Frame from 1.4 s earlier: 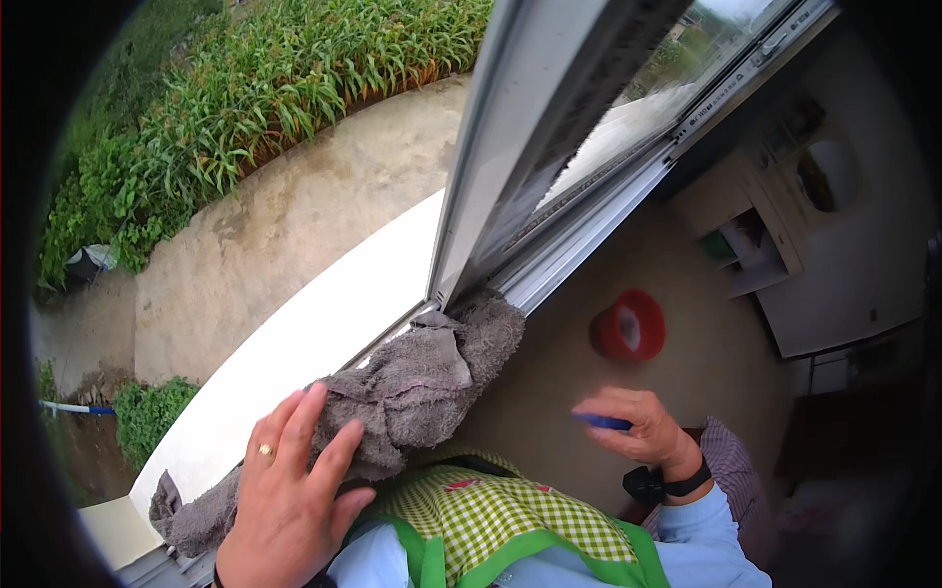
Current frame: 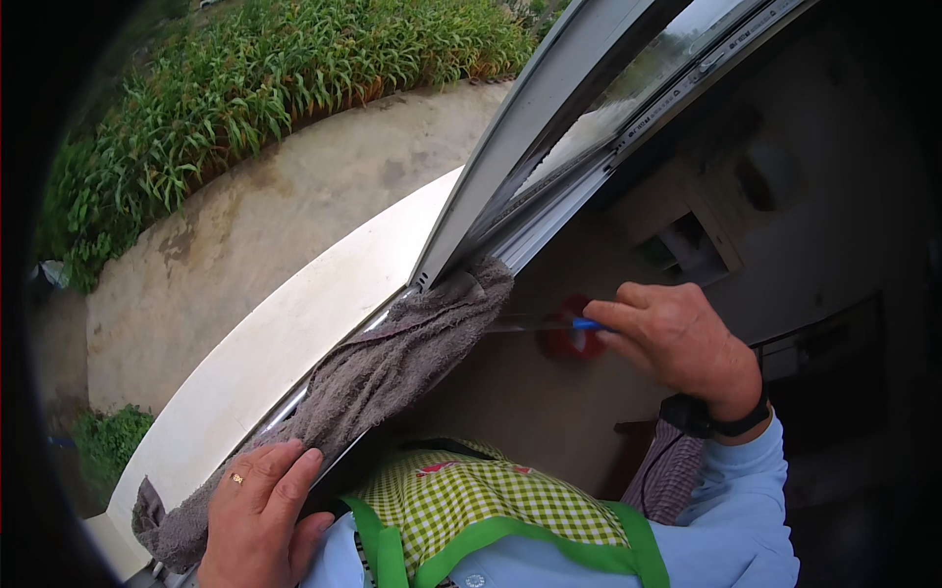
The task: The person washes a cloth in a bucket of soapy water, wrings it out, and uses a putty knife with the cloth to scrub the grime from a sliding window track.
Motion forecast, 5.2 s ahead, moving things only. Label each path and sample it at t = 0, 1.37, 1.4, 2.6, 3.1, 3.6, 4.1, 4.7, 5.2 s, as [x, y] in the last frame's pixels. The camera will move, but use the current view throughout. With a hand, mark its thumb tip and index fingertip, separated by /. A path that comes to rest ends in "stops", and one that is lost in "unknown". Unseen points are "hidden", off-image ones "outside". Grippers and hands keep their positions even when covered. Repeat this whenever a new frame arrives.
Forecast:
gray-brown terry cloth: [353, 394] [400, 347] [404, 346] [376, 357] [400, 352] [394, 357] [386, 360] [376, 371] [371, 375]
blue-handled putty knife: [578, 323] [553, 239] [552, 236] [554, 243] [537, 252] [530, 254] [515, 273] [546, 244] [519, 265]
left hand: [312, 513]/[317, 455] [473, 314]/[483, 289] [475, 316]/[487, 289] [443, 334]/[441, 311] [395, 389]/[377, 370] [379, 451]/[367, 436] [389, 432]/[381, 414] [365, 485]/[356, 466] [367, 477]/[358, 459]
right hand: [607, 342]/[598, 319] [580, 238]/[562, 225] [578, 235]/[559, 222] [581, 238]/[562, 229] [563, 250]/[557, 241] [555, 251]/[537, 245] [541, 270]/[528, 261] [574, 242]/[553, 230] [546, 261]/[526, 254]

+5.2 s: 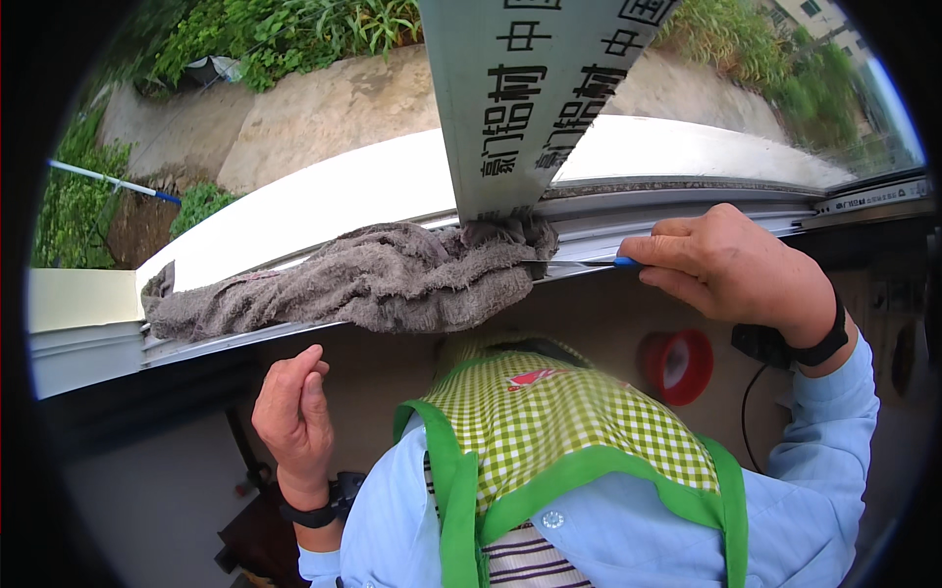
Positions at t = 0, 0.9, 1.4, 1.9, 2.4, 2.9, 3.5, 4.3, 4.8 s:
gray-brown terry cloth: [371, 282] [378, 270] [354, 279] [294, 288] [241, 292] [229, 296] [211, 295] [208, 291] [196, 318]
blue-handled putty knife: [618, 262] [615, 271] [549, 277] [461, 296] [245, 341] [204, 349] [158, 363] [156, 352] [150, 303]
left hand: [315, 370]/[316, 350] [409, 323]/[418, 308] [361, 337]/[366, 320] [258, 368]/[257, 357] [189, 406]/[185, 395] [175, 401]/[173, 389] [172, 419]/[170, 406] [176, 438]/[173, 426] [189, 433]/[184, 422]
right hand: [654, 278]/[635, 253] [656, 286]/[657, 271] [615, 292]/[594, 269] [490, 319]/[470, 290] [260, 359]/[254, 341] [217, 363]/[211, 348] [168, 368]/[173, 359] [164, 358]/[168, 350] [156, 321]/[153, 304]

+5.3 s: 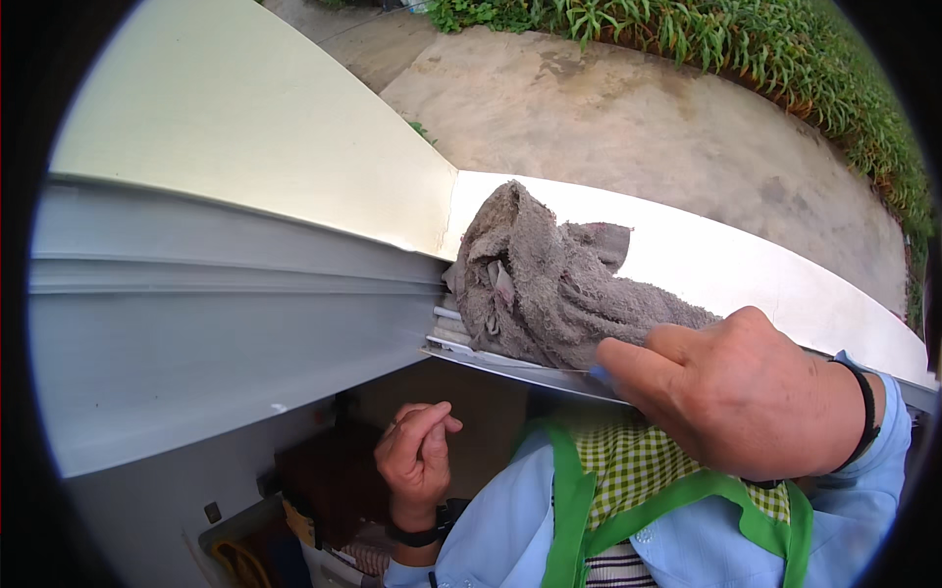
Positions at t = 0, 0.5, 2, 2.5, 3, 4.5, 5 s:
gray-brown terry cloth: [567, 291] [567, 291] [555, 281] [542, 290] [537, 293] [578, 291] [558, 284]
blue-handled putty knife: [599, 373] [582, 370] [567, 351] [564, 365] [560, 359] [529, 361] [567, 373]
left hand: [434, 421]/[441, 404] [423, 415]/[424, 392] [454, 359]/[468, 347] [429, 363]/[445, 344] [375, 405]/[373, 378] [231, 447]/[138, 448] [286, 396]/[234, 468]
right hand: [654, 404]/[635, 368] [641, 406]/[602, 354] [635, 393]/[599, 340] [643, 406]/[609, 363] [647, 400]/[609, 354] [590, 399]/[572, 371] [648, 405]/[595, 345]

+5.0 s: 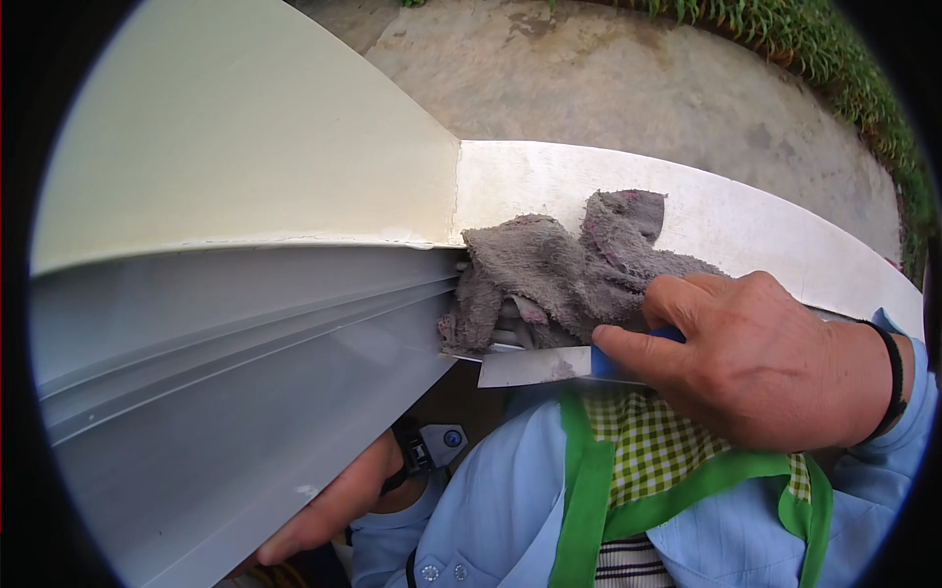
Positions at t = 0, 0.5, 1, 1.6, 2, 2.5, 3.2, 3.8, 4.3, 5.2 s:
gray-brown terry cloth: [577, 272] [578, 275] [592, 273] [574, 258] [575, 288] [576, 284] [586, 282] [579, 274] [582, 303] [581, 296]
blue-handled putty knife: [598, 362] [586, 345] [561, 358] [539, 347] [548, 370] [585, 363] [556, 357] [569, 339] [612, 402] [550, 391]
left hand: [317, 438]/[287, 533] [331, 443]/[293, 550] [323, 441]/[278, 551] [285, 390]/[225, 520] [305, 411]/[266, 555] [351, 411]/[322, 525] [301, 441]/[262, 563] [335, 412]/[295, 550] [278, 536]/[206, 551] [265, 568]/[196, 524]
right hand: [680, 383]/[623, 330] [669, 369]/[616, 322] [653, 399]/[582, 348] [645, 382]/[563, 337] [634, 382]/[560, 345] [658, 390]/[592, 341] [638, 392]/[564, 334] [657, 375]/[589, 314] [679, 419]/[625, 384] [635, 419]/[578, 374]

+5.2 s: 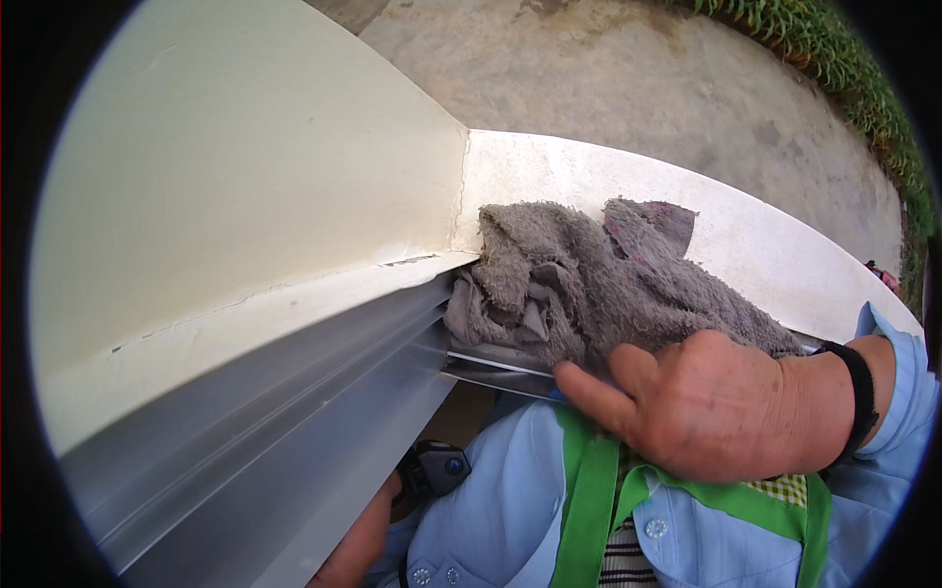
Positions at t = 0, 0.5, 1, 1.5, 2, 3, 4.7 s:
gray-brown terry cloth: [601, 287] [597, 281] [600, 285] [597, 285] [608, 294] [593, 284] [727, 401]
blue-handled putty knife: [556, 390] [592, 391] [558, 390] [609, 397] [562, 386] [566, 387] [855, 275]
left hand: [249, 574]/[176, 527] [254, 574]/[179, 527] [257, 576]/[179, 525] [260, 567]/[181, 511] [258, 568]/[180, 509] [245, 568]/[168, 516] [728, 487]/[751, 366]
right hand: [646, 426]/[588, 372] [663, 436]/[614, 374] [643, 425]/[586, 369] [692, 432]/[635, 374] [645, 435]/[585, 390] [659, 437]/[592, 368] [861, 327]/[798, 310]

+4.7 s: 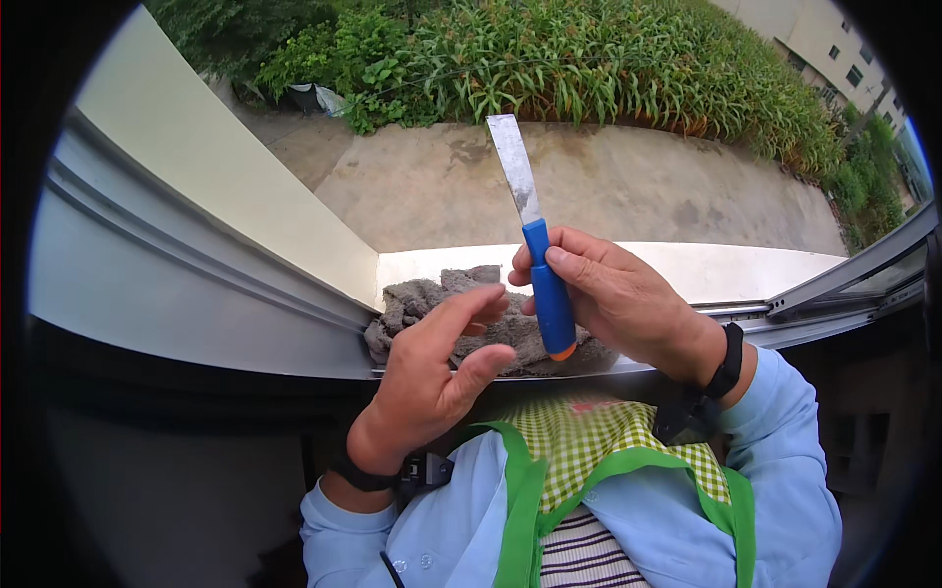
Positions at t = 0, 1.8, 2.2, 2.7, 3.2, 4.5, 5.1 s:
gray-brown terry cloth: [478, 301] [531, 349] [471, 356] [450, 368] [465, 378] [492, 380] [551, 307]
blue-handled putty knife: [534, 232] [354, 480] [360, 472] [356, 481] [352, 484] [364, 500] [359, 460]
left hand: [510, 347]/[499, 294] [357, 497]/[357, 455] [362, 488]/[365, 447] [362, 501]/[360, 458] [360, 503]/[350, 465] [375, 520]/[358, 486] [372, 488]/[358, 449]
right hand: [549, 249]/[519, 265] [543, 359]/[532, 346] [523, 383]/[488, 371] [466, 368]/[448, 359] [405, 353]/[390, 336] [437, 351]/[426, 357] [568, 222]/[541, 207]

